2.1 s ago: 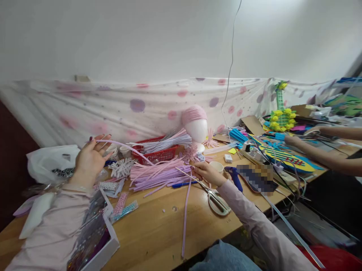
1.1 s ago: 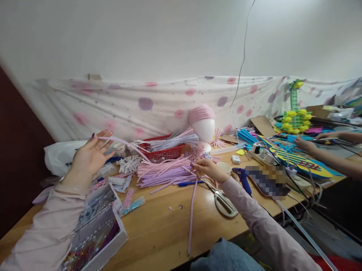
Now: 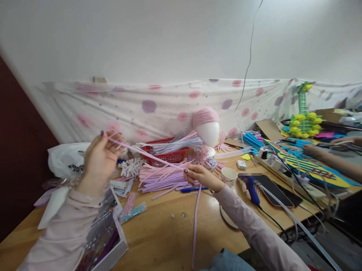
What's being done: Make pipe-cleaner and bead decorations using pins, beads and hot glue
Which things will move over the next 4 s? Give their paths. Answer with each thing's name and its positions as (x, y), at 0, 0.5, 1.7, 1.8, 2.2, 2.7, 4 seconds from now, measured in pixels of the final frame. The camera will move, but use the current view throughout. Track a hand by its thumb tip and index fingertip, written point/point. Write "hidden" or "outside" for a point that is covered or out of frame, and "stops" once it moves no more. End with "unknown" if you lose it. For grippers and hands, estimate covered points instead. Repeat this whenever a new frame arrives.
lilac pipe cleaner: (150, 156) (169, 172) (186, 192) (187, 192) (189, 192) (192, 196) (188, 193)
lilac pipe cleaner: (196, 224) (196, 224) (196, 224) (196, 224) (196, 224) (184, 226) (172, 199)
left hand: (110, 131)/(112, 134) (162, 177)/(160, 177) (175, 199)/(183, 204) (177, 199)/(182, 207) (184, 196)/(187, 201) (189, 201)/(191, 202) (183, 196)/(181, 207)
right hand: (186, 171)/(186, 179) (191, 178)/(192, 185) (204, 175)/(208, 188) (205, 175)/(209, 188) (207, 190)/(208, 189) (213, 187)/(213, 190) (207, 170)/(211, 181)

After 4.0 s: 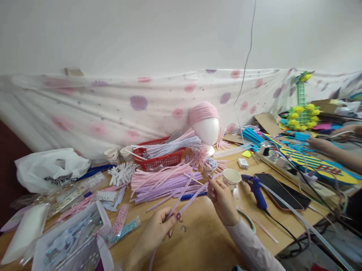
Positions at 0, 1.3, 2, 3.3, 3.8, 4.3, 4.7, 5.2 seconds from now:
lilac pipe cleaner: (187, 205) (219, 180) (181, 216) (179, 229) (184, 220) (184, 212) (185, 214) (176, 215)
lilac pipe cleaner: (169, 217) (154, 215) (176, 220) (177, 232) (181, 223) (182, 215) (182, 217) (175, 218)
left hand: (182, 211)/(180, 221) (167, 204)/(170, 213) (186, 217)/(180, 228) (193, 210)/(197, 220) (187, 215)/(189, 227) (179, 211)/(183, 219) (185, 211)/(186, 218) (178, 212)/(181, 218)
right hand: (208, 176)/(213, 188) (217, 175)/(217, 190) (208, 183)/(208, 194) (203, 196)/(193, 202) (200, 199)/(198, 213) (205, 193)/(202, 204) (199, 197)/(193, 208) (207, 187)/(207, 196)

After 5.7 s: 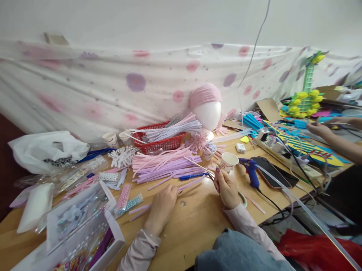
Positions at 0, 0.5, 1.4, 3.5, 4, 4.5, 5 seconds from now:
lilac pipe cleaner: (169, 196) (171, 195) (178, 201) (174, 214) (174, 214) (185, 205) (185, 206)
lilac pipe cleaner: (169, 199) (171, 198) (177, 204) (171, 219) (171, 219) (183, 208) (181, 208)
left hand: (177, 193)/(177, 196) (180, 189)/(181, 195) (186, 193)/(185, 186) unknown
right hand: (217, 169)/(218, 183) (191, 181)/(196, 190) (196, 183)/(197, 190) (199, 188)/(201, 198) (206, 172)/(204, 170) (214, 169)/(213, 171) (224, 178)/(220, 176)

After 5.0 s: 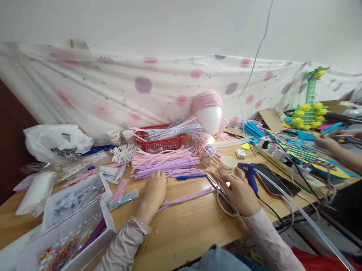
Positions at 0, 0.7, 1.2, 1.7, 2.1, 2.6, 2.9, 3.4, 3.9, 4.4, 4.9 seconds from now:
lilac pipe cleaner: hidden (166, 171) (198, 160) (191, 162) (191, 169) (191, 170) (199, 170) (209, 185) (218, 181) (213, 182) (203, 185)
left hand: (162, 180)/(164, 180) (162, 174)/(165, 174) (161, 180)/(167, 182) (152, 178)/(159, 181) (154, 179)/(158, 182) (157, 180)/(161, 183) (165, 184)/(168, 190) (182, 199)/(187, 199) (163, 210)/(174, 208) (166, 202)/(171, 200) (183, 200)/(188, 199)
right hand: (221, 179)/(218, 177) (173, 174)/(172, 173) (192, 160)/(190, 168) (244, 157)/(239, 167) (228, 180)/(224, 182) (273, 243)/(268, 249) (207, 186)/(199, 186) (199, 179)/(196, 196) (221, 174)/(219, 191) (211, 177)/(210, 194) (204, 180)/(200, 199)

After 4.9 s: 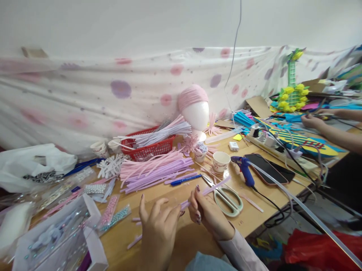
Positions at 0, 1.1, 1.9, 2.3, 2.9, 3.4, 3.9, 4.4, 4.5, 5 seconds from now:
lilac pipe cleaner: (187, 203) (158, 203) (162, 212) (164, 220) stops
lilac pipe cleaner: hidden hidden hidden hidden (197, 181) (189, 185) (184, 188) (183, 192) (182, 190) (176, 182)
left hand: (177, 212)/(183, 209) (145, 215)/(157, 205) (157, 205)/(161, 208) (158, 181)/(162, 183) (185, 183)/(188, 186) (179, 188)/(184, 188) (178, 191)/(181, 191) (175, 194)/(180, 193) (173, 193)/(178, 192) (162, 189)/(167, 187)
right hand: (196, 186)/(195, 207) (214, 180)/(223, 215) (220, 196)/(218, 195) (219, 193)/(217, 193) (189, 184)/(184, 177) (200, 181)/(195, 182) (193, 185)/(191, 186) (192, 186)/(190, 189) (198, 184)/(197, 187) (275, 210)/(276, 210)

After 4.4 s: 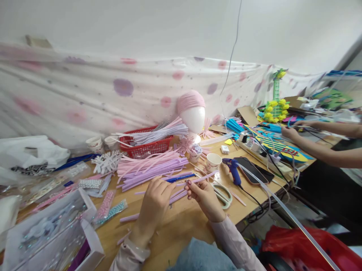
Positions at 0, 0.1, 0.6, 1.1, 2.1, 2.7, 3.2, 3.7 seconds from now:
lilac pipe cleaner: (180, 186) (180, 184) (174, 178) (178, 179) (189, 160) (139, 141) (154, 150) (157, 150)
left hand: (173, 187)/(177, 187) (171, 186)/(175, 187) (161, 183)/(165, 181) (167, 184)/(171, 181) (180, 125)/(180, 126) (97, 116)/(101, 113) (121, 121)/(123, 119) (132, 129)/(134, 126)
right hand: (188, 180)/(187, 184) (194, 179)/(192, 182) (256, 203)/(257, 203) (246, 236)/(261, 255) (176, 139)/(177, 149) (206, 187)/(212, 199) unknown

